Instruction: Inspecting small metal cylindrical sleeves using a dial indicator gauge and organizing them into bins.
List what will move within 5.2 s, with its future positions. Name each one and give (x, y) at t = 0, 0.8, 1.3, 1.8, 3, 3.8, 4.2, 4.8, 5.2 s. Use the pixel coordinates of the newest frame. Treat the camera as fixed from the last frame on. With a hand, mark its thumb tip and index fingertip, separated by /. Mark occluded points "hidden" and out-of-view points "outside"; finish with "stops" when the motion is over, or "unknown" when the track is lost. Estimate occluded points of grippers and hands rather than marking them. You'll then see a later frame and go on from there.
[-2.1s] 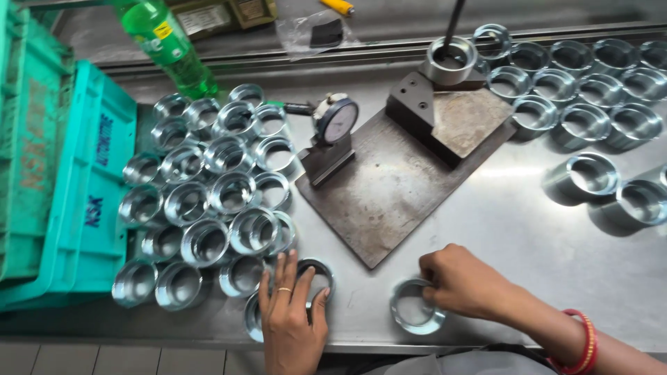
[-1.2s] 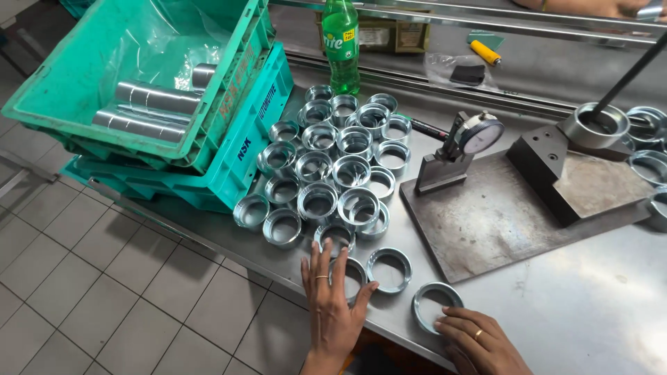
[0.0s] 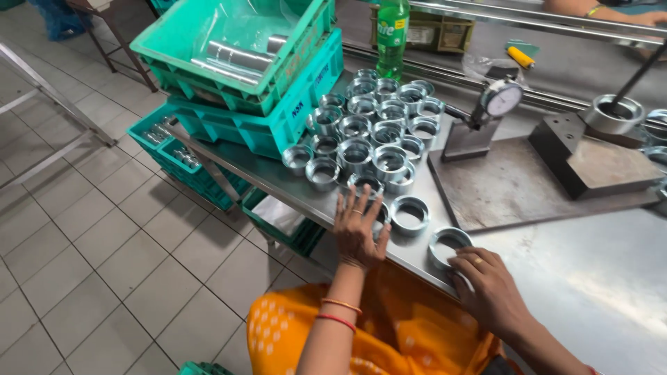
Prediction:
steel sleeve stack: (376, 217) (372, 206) (377, 218) (352, 198) (322, 113) (278, 66) (269, 41) stops
steel sleeve stack: (409, 215) (409, 215) (409, 215) (409, 215) (407, 185) (405, 163) (296, 29) (263, 32) (247, 33)
left hand: (389, 223)/(381, 193) (392, 225)/(387, 214) (393, 240)/(387, 234) (354, 224)/(358, 220) (309, 123)/(338, 106) (285, 48)/(286, 68) (265, 11)/(273, 42) outside/(275, 9) (271, 51)/(282, 61)
right hand: (455, 277)/(450, 260) (466, 288)/(457, 261) (470, 302)/(462, 278) (457, 288)/(450, 270) (393, 206)/(395, 180) (390, 182)/(421, 142) (302, 47)/(298, 7) (263, 72)/(254, 81) (326, 66)/(323, 66)

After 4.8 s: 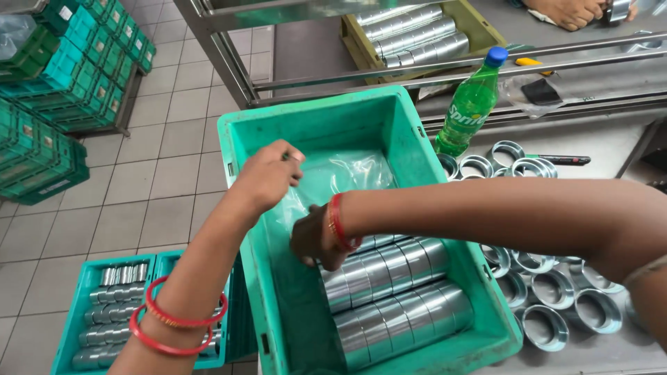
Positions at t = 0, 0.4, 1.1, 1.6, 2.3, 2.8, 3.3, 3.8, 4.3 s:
steel sleeve stack: (651, 317) (651, 317) (651, 317) (651, 317) (651, 317) (651, 317) (651, 317) (651, 317) (638, 310)
steel sleeve stack: (371, 234) (323, 238) stops
steel sleeve: (543, 328) (543, 328) (543, 328) (528, 316) (574, 328) (286, 242) (290, 245) (294, 248) (294, 248)
steel sleeve stack: hidden hidden (562, 236) (583, 266) (584, 313) (547, 253) (371, 170) (389, 175) (389, 182)
left hand: (295, 156)/(298, 161) (301, 204)/(310, 202) (477, 357)/(483, 345) (525, 357)/(533, 336) (547, 355)/(548, 311) (292, 242)/(275, 223) (314, 224)/(311, 220) (290, 193)/(289, 167) (466, 351)/(473, 295)
right hand: (339, 250)/(318, 260) (382, 185)/(365, 180) (555, 283)/(542, 260) (582, 292)/(566, 263) (584, 340)/(567, 278) (558, 287)/(529, 212) (391, 183)/(363, 187) (420, 201)/(391, 194) (633, 343)/(619, 296)

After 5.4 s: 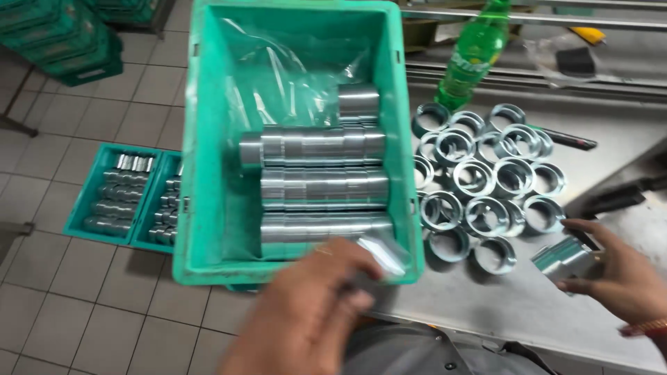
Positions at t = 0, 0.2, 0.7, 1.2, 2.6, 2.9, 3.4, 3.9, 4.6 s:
steel sleeve stack: (565, 260) (505, 229) (234, 180) hidden (240, 192) stops
steel sleeve: (377, 260) (237, 238) (260, 236) (259, 227) stops
steel sleeve: hidden hidden hidden hidden (363, 156) (235, 142) (241, 148) stops
steel sleeve stack: hidden hidden hidden hidden hidden hidden hidden (492, 208) (523, 218)
left hand: (363, 296)/(373, 273) (262, 245)/(248, 221) (265, 246)/(258, 248) (230, 240)/(229, 231) (268, 222)/(256, 211) (275, 223)/(260, 214) (277, 220)/(260, 208) (263, 214)/(247, 207) (466, 237)/(475, 207)
right hand: (556, 284)/(565, 223) (521, 264)/(496, 193) (274, 183)/(208, 182) (264, 221)/(262, 214) (391, 179)/(364, 162) (252, 147)/(227, 149) (327, 147)/(307, 135) (491, 238)/(477, 201) (512, 246)/(492, 205)

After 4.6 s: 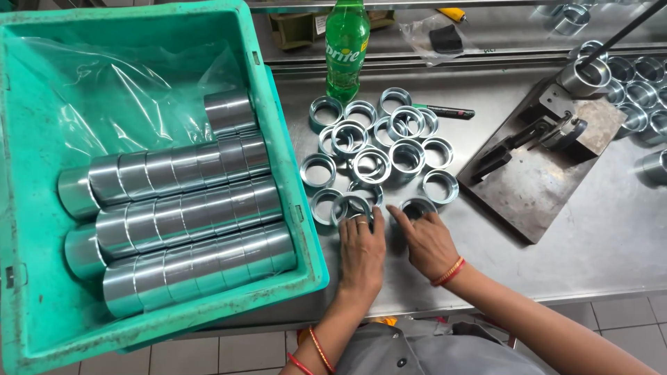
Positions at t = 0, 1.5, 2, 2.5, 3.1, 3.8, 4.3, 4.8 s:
steel sleeve stack: (352, 213) (188, 125) (181, 126) stops
steel sleeve stack: (417, 214) (411, 223) (181, 104) (124, 135) (143, 135) stops
steel sleeve stack: (406, 157) (406, 157) (406, 157) (406, 157) (406, 157) (385, 164) (400, 158) (74, 112)
left hand: (374, 238)/(376, 208) (163, 73)/(163, 99) (117, 243)/(88, 194) (178, 280)/(149, 238) (167, 277)/(138, 247) (158, 264)/(130, 245) (167, 265)/(143, 243) (167, 270)/(145, 247)
right hand: (416, 238)/(392, 203) (406, 240)/(413, 190) (217, 129)/(115, 77) (160, 145)/(142, 158) (419, 184)/(405, 144) (380, 186)/(369, 140) (398, 184)/(379, 122) (119, 121)/(86, 127)

